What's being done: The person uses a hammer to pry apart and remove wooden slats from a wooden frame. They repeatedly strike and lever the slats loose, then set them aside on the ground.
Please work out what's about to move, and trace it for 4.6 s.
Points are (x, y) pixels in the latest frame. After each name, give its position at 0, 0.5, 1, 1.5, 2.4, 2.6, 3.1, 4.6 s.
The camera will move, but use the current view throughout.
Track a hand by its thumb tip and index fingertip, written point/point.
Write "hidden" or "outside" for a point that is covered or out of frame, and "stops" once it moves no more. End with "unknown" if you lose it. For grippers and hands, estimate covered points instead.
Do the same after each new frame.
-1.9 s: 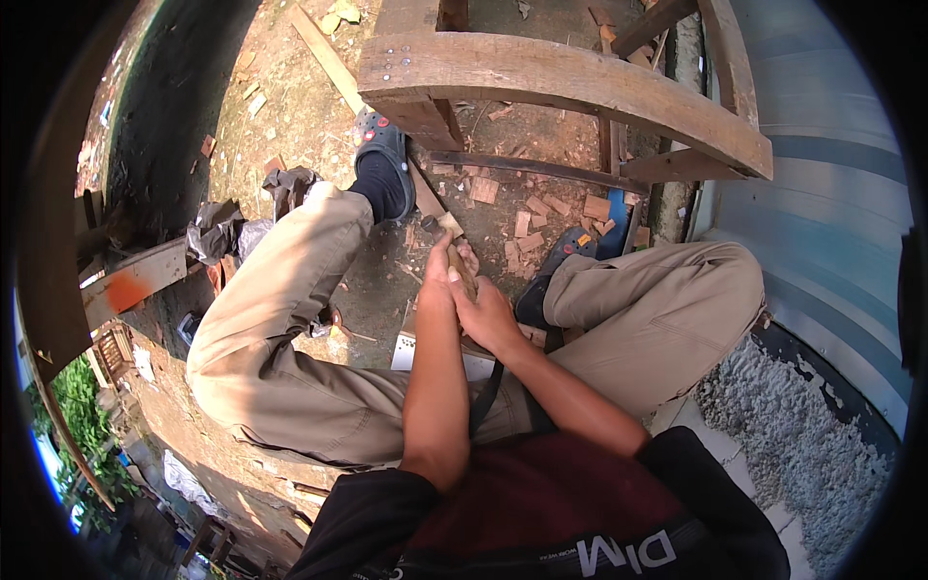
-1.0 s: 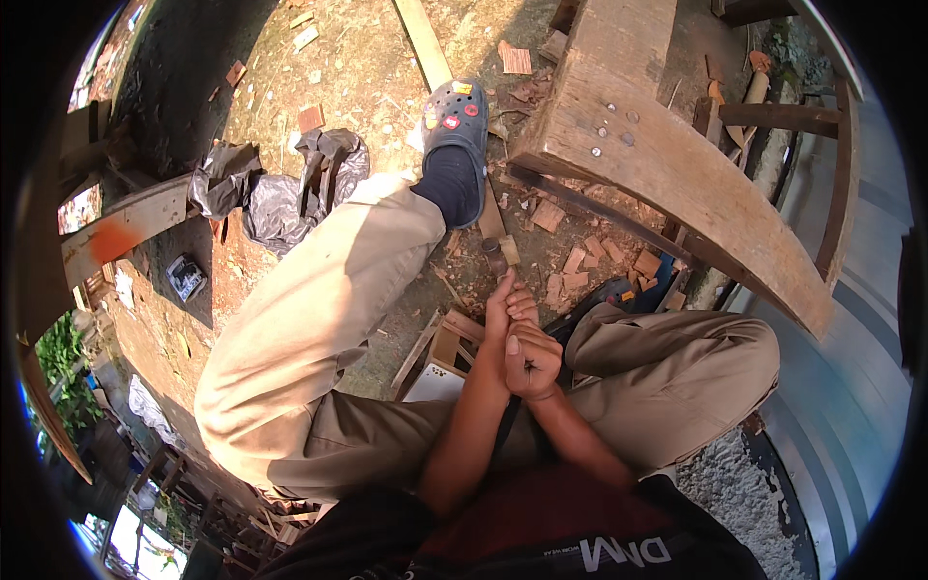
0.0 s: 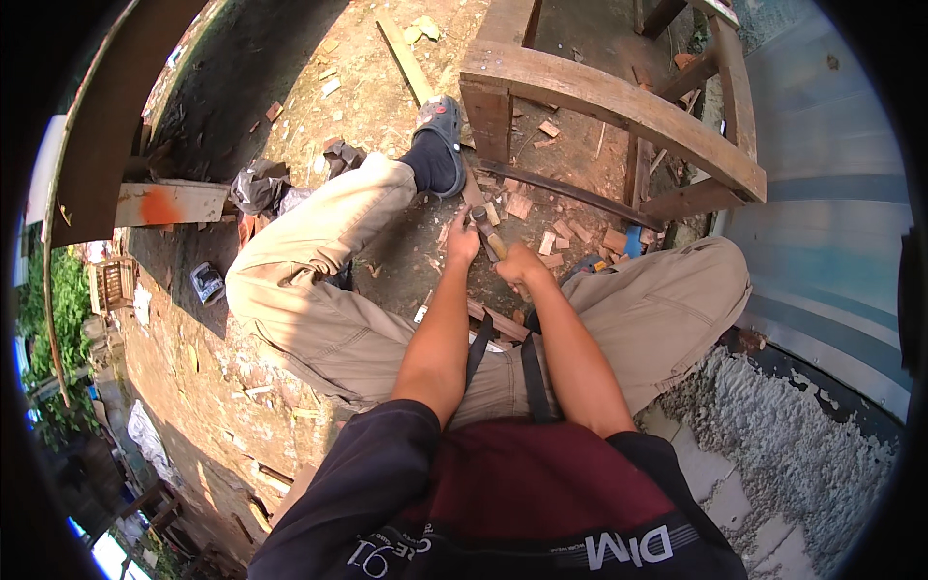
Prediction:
left hand: (471, 220)/(467, 207) (480, 219)/(477, 206) (488, 233)/(485, 222) (471, 224)/(482, 241) (487, 224)/(497, 247) (482, 214)/(492, 235) (474, 205)/(482, 229) (454, 53)/(450, 65)
right hand: (502, 267)/(503, 270) (504, 262)/(516, 266) (503, 262)/(513, 269) (510, 237)/(502, 259) (498, 248)/(484, 263) (493, 241)/(479, 253) (486, 225)/(481, 233) (487, 265)/(491, 269)

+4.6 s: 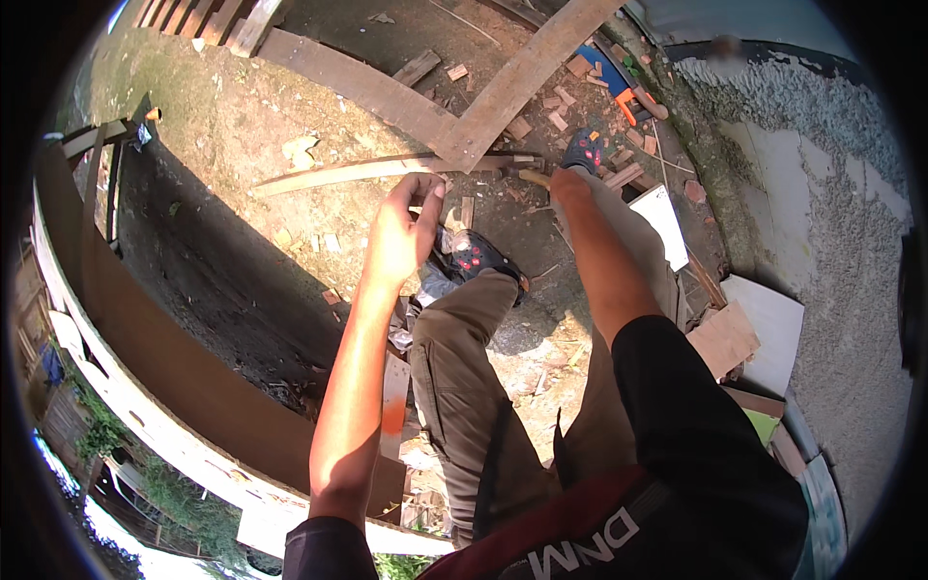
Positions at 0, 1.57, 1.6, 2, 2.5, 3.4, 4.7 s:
left hand: (443, 185)/(440, 184) (514, 82)/(470, 83) (515, 81)/(469, 86) (515, 75)/(471, 83) (522, 74)/(476, 75) (528, 69)/(479, 64) (536, 69)/(502, 61)
right hand: (556, 182)/(557, 179) (580, 177)/(554, 172) (581, 178)/(555, 173) (574, 166)/(553, 166) (577, 166)/(561, 168) (584, 165)/(568, 163) (585, 173)/(569, 169)

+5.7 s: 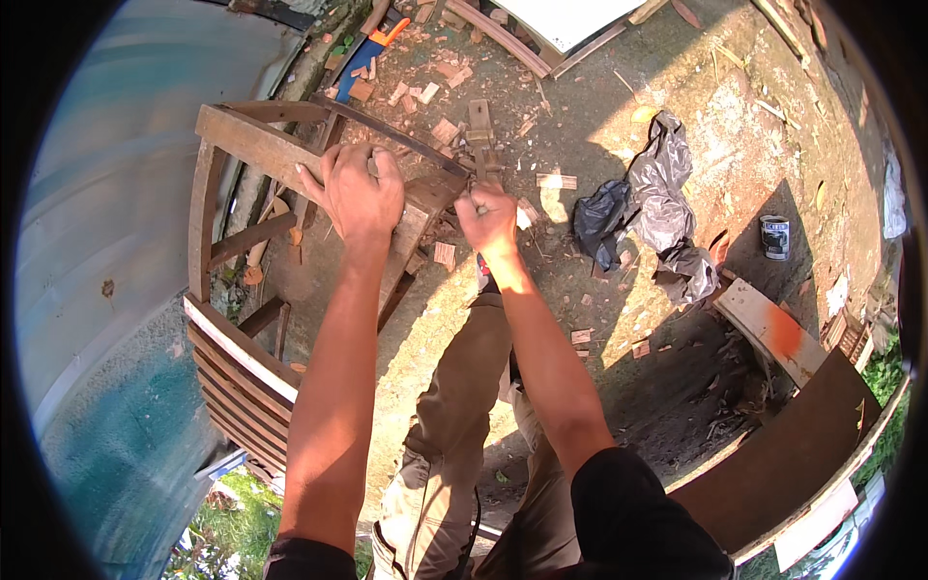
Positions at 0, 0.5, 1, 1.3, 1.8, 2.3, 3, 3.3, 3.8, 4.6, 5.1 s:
claw hammer with wooden handle: (481, 171) (567, 262) (582, 223) (575, 181) (544, 49) (509, 56) (494, 62) (494, 62) (517, 104) (495, 92) (495, 92)
long wooden slat with white paint line: (481, 145) (481, 145) (481, 145) (481, 145) (481, 145) (484, 142) (481, 135) (507, 171) (491, 144) (482, 205) (490, 214)
left hand: (382, 159)/(373, 155) (394, 151)/(378, 151) (407, 167)/(397, 169) (413, 183)/(401, 180) (409, 182)/(402, 179) (502, 151)/(474, 151) (492, 136)/(469, 140) (501, 142)/(484, 135) (508, 154)/(472, 130) stops
right hand: (469, 188)/(480, 205) (600, 274)/(605, 315) (588, 210)/(594, 249) (575, 163)/(586, 199) (530, 56)/(558, 78) (498, 35)/(524, 63) (515, 84)/(487, 71) (527, 108)/(501, 71) (522, 126)/(518, 108) (513, 118)/(499, 93) (508, 123)/(502, 112)

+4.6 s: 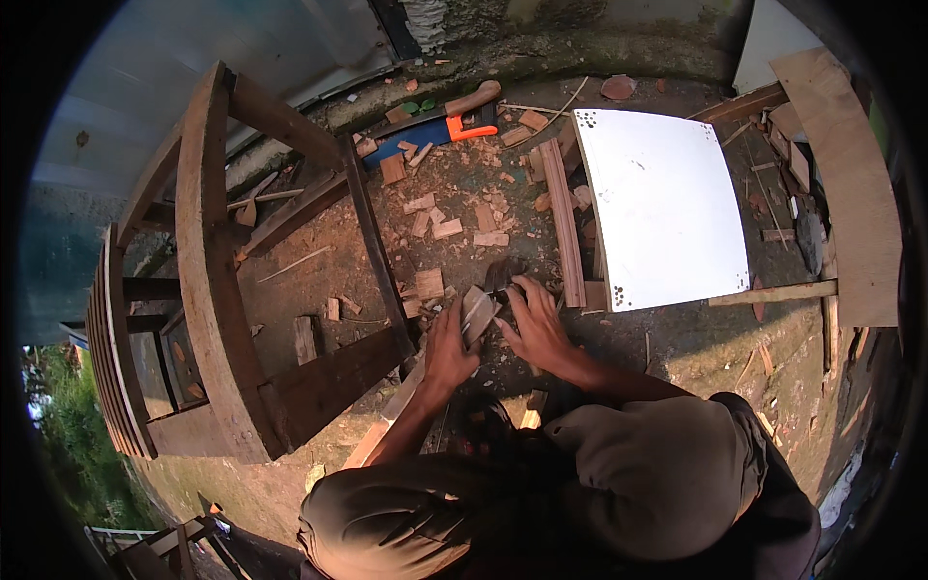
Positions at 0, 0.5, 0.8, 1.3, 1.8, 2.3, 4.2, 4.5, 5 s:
claw hammer with wooden handle: (505, 283) (505, 283) (504, 311) (511, 306) (497, 294) (491, 303) (403, 54) (286, 161) (271, 221)
long wooden slat with white paint line: (410, 384) (410, 400) (401, 406) (402, 415) (407, 418) (404, 433) hidden hidden hidden
left hand: (477, 343)/(457, 296) (482, 350)/(462, 304) (473, 355)/(455, 316) (459, 379)/(438, 350) (369, 454)/(359, 464) (352, 451)/(359, 447) unknown
right hand: (505, 321)/(511, 286) (496, 324)/(500, 305) (510, 318)/(516, 302) (507, 320)/(514, 312) (492, 311)/(514, 301) (498, 307)/(515, 298) (435, 129)/(449, 95) (334, 224)/(340, 176) (325, 257)/(316, 212)

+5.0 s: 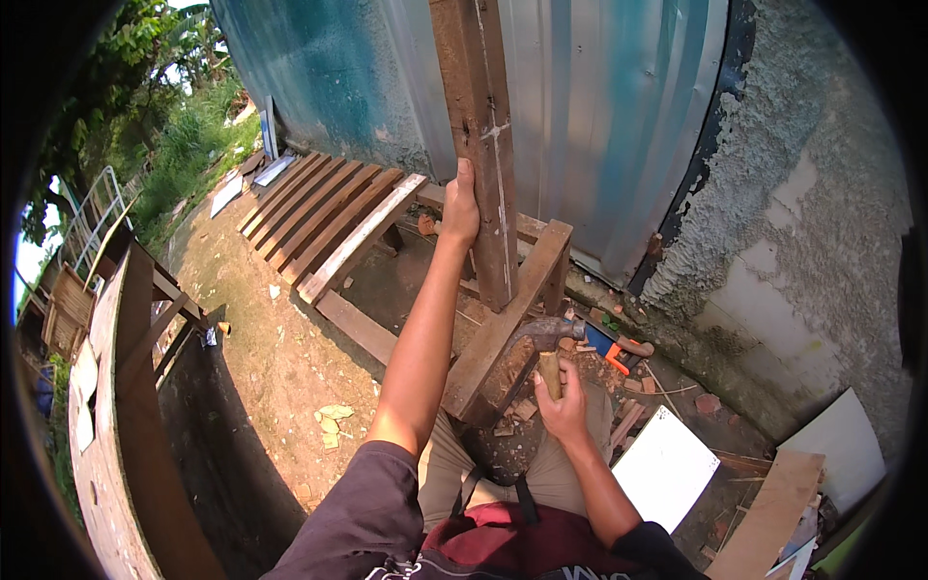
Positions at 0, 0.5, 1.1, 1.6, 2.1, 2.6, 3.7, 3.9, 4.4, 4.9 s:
claw hammer with wooden handle: (550, 360) (552, 373) (567, 369) (557, 333) (557, 322) (553, 335) (545, 314) (545, 315) (541, 324) (553, 330)
long wooden slat with white paint line: (483, 138) (496, 181) (505, 198) (513, 198) (517, 199) (516, 200) (511, 209) (514, 211) (516, 215) (506, 215)
left hand: (462, 157)/(490, 166) (473, 164)/(492, 187) (501, 154)/(493, 175) (508, 149)/(491, 175) (516, 155)/(498, 177) (511, 158)/(495, 179) (500, 147)/(504, 164) (501, 145)/(505, 160) (503, 146)/(510, 164) (489, 146)/(502, 169)
right hand: (540, 377)/(553, 361) (544, 385)/(556, 371) (556, 377)/(576, 369) (539, 335)/(550, 320) (544, 330)/(556, 314) (535, 343)/(547, 326) (537, 319)/(544, 303) (536, 321)/(543, 304) (532, 328)/(540, 312) (539, 330)/(544, 324)

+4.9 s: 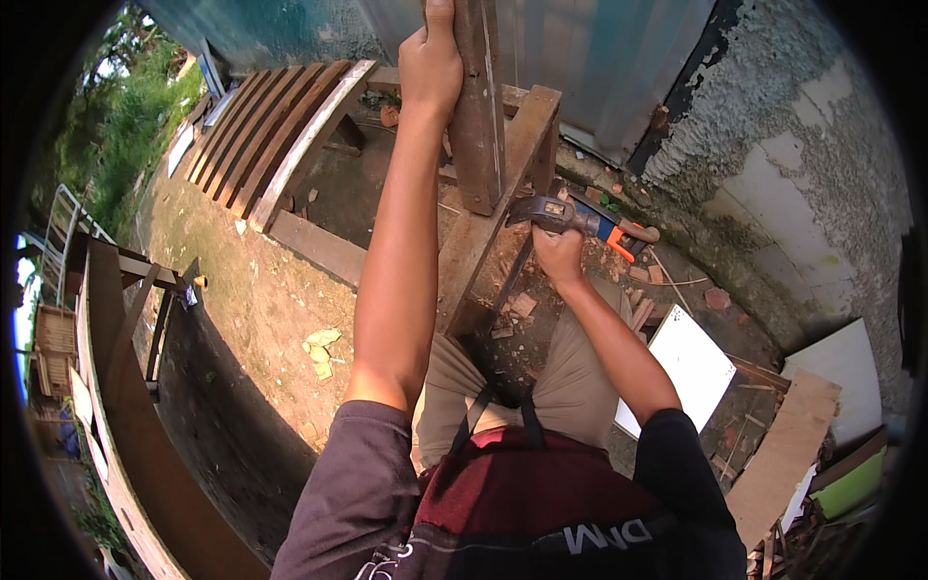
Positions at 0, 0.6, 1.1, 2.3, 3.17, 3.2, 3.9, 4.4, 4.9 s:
claw hammer with wooden handle: (551, 217) (537, 203) (539, 197) (539, 211) (540, 190) (543, 188) (547, 221) (532, 203) (551, 212)
left hand: outside/(466, 28) (407, 1)/(448, 27) outside/(452, 28) outside/(460, 26) (426, 6)/(452, 27) (428, 5)/(453, 27) (424, 0)/(451, 22) outside/(443, 19) outside/(464, 29)
right hand: (535, 218)/(539, 211) (531, 209)/(531, 187) (535, 216)/(537, 187) (529, 213)/(532, 205) (529, 202)/(532, 176) (530, 196)/(534, 173) (548, 234)/(551, 213) (534, 216)/(535, 193) (534, 215)/(536, 206)

